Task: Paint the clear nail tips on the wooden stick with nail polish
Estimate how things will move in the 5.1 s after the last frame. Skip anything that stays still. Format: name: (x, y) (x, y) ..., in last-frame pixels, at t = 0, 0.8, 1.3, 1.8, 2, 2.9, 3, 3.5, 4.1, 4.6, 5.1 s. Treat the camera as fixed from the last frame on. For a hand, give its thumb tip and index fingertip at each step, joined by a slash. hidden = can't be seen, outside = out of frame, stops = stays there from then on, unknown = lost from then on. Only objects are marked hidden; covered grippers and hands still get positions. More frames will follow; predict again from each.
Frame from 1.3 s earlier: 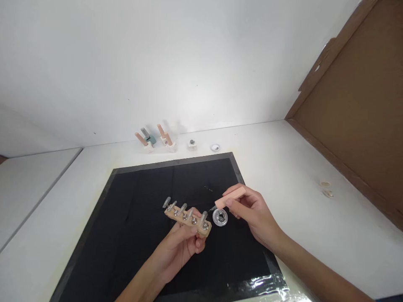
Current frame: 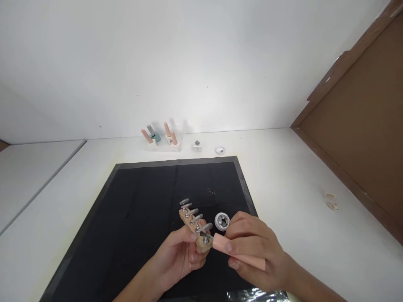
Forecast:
wooden stick with clear nail tips: (195, 227) (195, 229) (195, 227) (197, 229) (197, 229) (196, 230) (196, 229) (195, 231) (192, 239) (196, 237) (201, 233)
nail polish brush with peach cap: (237, 252) (248, 246) (240, 249) (252, 241) (250, 254) (255, 253) (256, 254) (256, 242) (256, 211) (255, 234) (252, 250)
left hand: (198, 237)/(204, 228) (199, 239)/(205, 229) (200, 239)/(206, 228) (203, 242)/(207, 234) (205, 246)/(209, 235) (206, 251)/(208, 236) (206, 250)/(208, 234) (206, 253)/(207, 237) (215, 254)/(208, 245) (216, 241)/(216, 231) (220, 239)/(219, 229)
right hand: (232, 256)/(223, 253) (241, 247)/(233, 247) (237, 248)/(229, 249) (244, 241)/(241, 249) (244, 254)/(240, 258) (248, 254)/(247, 264) (247, 258)/(245, 266) (251, 242)/(250, 257) (253, 209)/(251, 220) (244, 226)/(248, 238) (240, 238)/(245, 257)

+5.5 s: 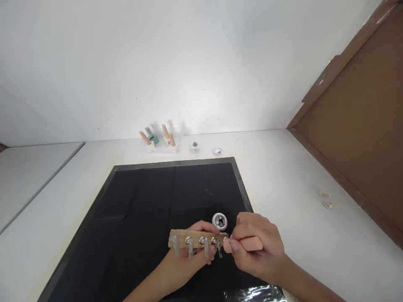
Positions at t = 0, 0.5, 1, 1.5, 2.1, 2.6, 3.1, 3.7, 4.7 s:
wooden stick with clear nail tips: (200, 239) (196, 235) (200, 244) (196, 238) (201, 241) (202, 241) (203, 244) (205, 247) (199, 249)
nail polish brush with peach cap: (242, 244) (243, 235) (245, 218) (242, 225) (240, 236) (240, 240) (239, 243) (240, 226) (252, 242)
left hand: (217, 247)/(217, 237) (216, 242)/(215, 233) (218, 254)/(218, 243) (214, 244)/(214, 236) (220, 250)/(218, 241) (221, 249)/(218, 241) (221, 253)/(220, 245) (222, 259)/(220, 248) (203, 256)/(210, 258)
right hand: (230, 234)/(234, 250) (232, 227)/(238, 243) (238, 211)/(240, 228) (236, 222)/(236, 227) (231, 232)/(235, 245) (230, 236)/(238, 249) (230, 239)/(240, 253) (231, 222)/(239, 238) (246, 247)/(241, 241)

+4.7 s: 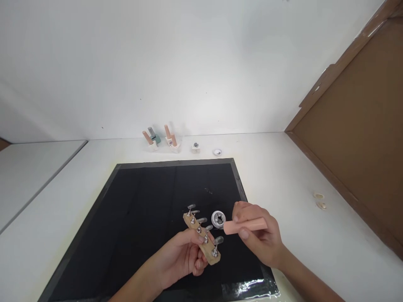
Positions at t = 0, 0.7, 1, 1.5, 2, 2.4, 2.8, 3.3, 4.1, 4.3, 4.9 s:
wooden stick with clear nail tips: (201, 236) (202, 234) (203, 234) (202, 235) (202, 235) (203, 236) (202, 238) (202, 239) (203, 240) (201, 238) (186, 217)
nail polish brush with peach cap: (244, 226) (234, 227) (240, 227) (239, 225) (240, 222) (236, 220) (237, 217) (233, 219) (235, 213) (231, 219) (241, 205)
left hand: (204, 241)/(210, 243) (202, 241)/(210, 243) (202, 241)/(210, 241) (202, 242)/(211, 241) (202, 241)/(211, 241) (203, 242)/(210, 242) (203, 246)/(211, 246) (203, 246)/(212, 247) (205, 247)/(212, 246) (203, 246)/(211, 244) (200, 213)/(200, 209)
right hand: (239, 229)/(236, 224) (231, 231)/(227, 236) (235, 230)/(231, 232) (234, 226)/(231, 233) (233, 223)/(231, 228) (230, 222)/(228, 227) (231, 217)/(232, 227) (229, 217)/(228, 224) (228, 211)/(234, 225) (226, 217)/(225, 223) (237, 202)/(234, 210)

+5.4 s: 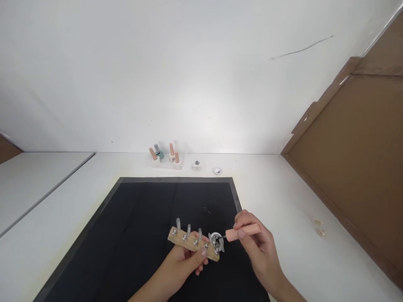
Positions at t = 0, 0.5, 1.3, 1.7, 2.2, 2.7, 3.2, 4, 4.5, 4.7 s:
wooden stick with clear nail tips: (194, 243) (199, 254) (200, 250) (200, 249) (202, 251) (202, 252) (203, 248) stops
nail polish brush with peach cap: (242, 232) (234, 228) (234, 233) (232, 236) (232, 240) (230, 235) (227, 232) (229, 231) (228, 234) (231, 221)
left hand: (209, 247)/(208, 243) (215, 263)/(213, 257) (216, 258)/(214, 252) (217, 257)/(215, 255) (217, 260)/(215, 259) (217, 259)/(214, 257) (218, 256)/(213, 255) (218, 255)/(214, 255) stops
right hand: (238, 225)/(239, 242) (230, 224)/(232, 241) (229, 226)/(236, 245) (226, 229)/(230, 242) (226, 233)/(234, 252) (223, 230)/(232, 246) (221, 227)/(232, 243) (221, 225)/(231, 240) (220, 228)/(231, 242) (225, 216)/(232, 231)

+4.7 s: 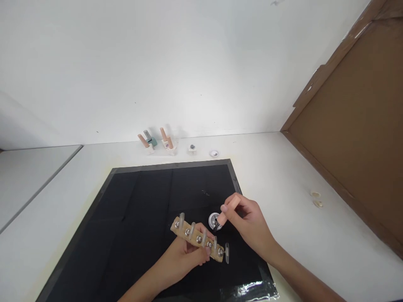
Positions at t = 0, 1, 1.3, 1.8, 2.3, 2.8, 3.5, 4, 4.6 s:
nail polish brush with peach cap: (228, 211) (233, 205) (227, 212) (230, 207) (230, 207) (228, 221) (229, 210) (227, 220) (227, 218)
left hand: (216, 247)/(211, 244) (211, 249)/(213, 244) (209, 250)/(210, 244) (209, 251)/(212, 247) (213, 254)/(214, 248) (210, 238)/(216, 239) (212, 244)/(218, 243) (217, 247)/(217, 247) (218, 250)/(219, 248)
right hand: (220, 205)/(230, 222) (228, 199)/(229, 211) (223, 206)/(226, 219) (228, 202)/(225, 210) (226, 200)/(225, 209) (224, 220)/(224, 227) (223, 210)/(227, 219) (219, 220)/(228, 233) (219, 218)/(227, 231)

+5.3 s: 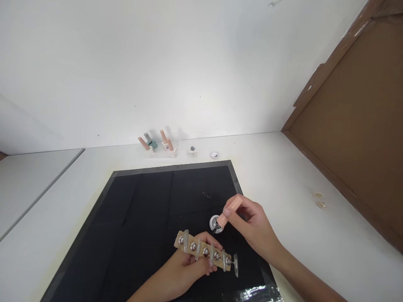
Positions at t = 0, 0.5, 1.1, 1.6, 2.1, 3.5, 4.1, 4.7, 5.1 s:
nail polish brush with peach cap: (229, 211) (229, 214) (226, 229) (225, 226) (225, 225) (224, 217) stops
left hand: (218, 260)/(220, 253) (219, 260)/(220, 254) (217, 253)/(217, 254) (218, 253)/(217, 254) (210, 259)/(219, 254) (198, 251)/(213, 255) (197, 253)/(211, 257) (200, 256)/(214, 260) (200, 257)/(214, 261)
right hand: (223, 210)/(228, 224) (222, 212)/(231, 227) (218, 230)/(228, 242) (217, 226)/(227, 238) (219, 224)/(223, 232) (221, 221)/(215, 217) (222, 218)/(216, 215) (222, 219)/(217, 217) (224, 216)/(219, 218)

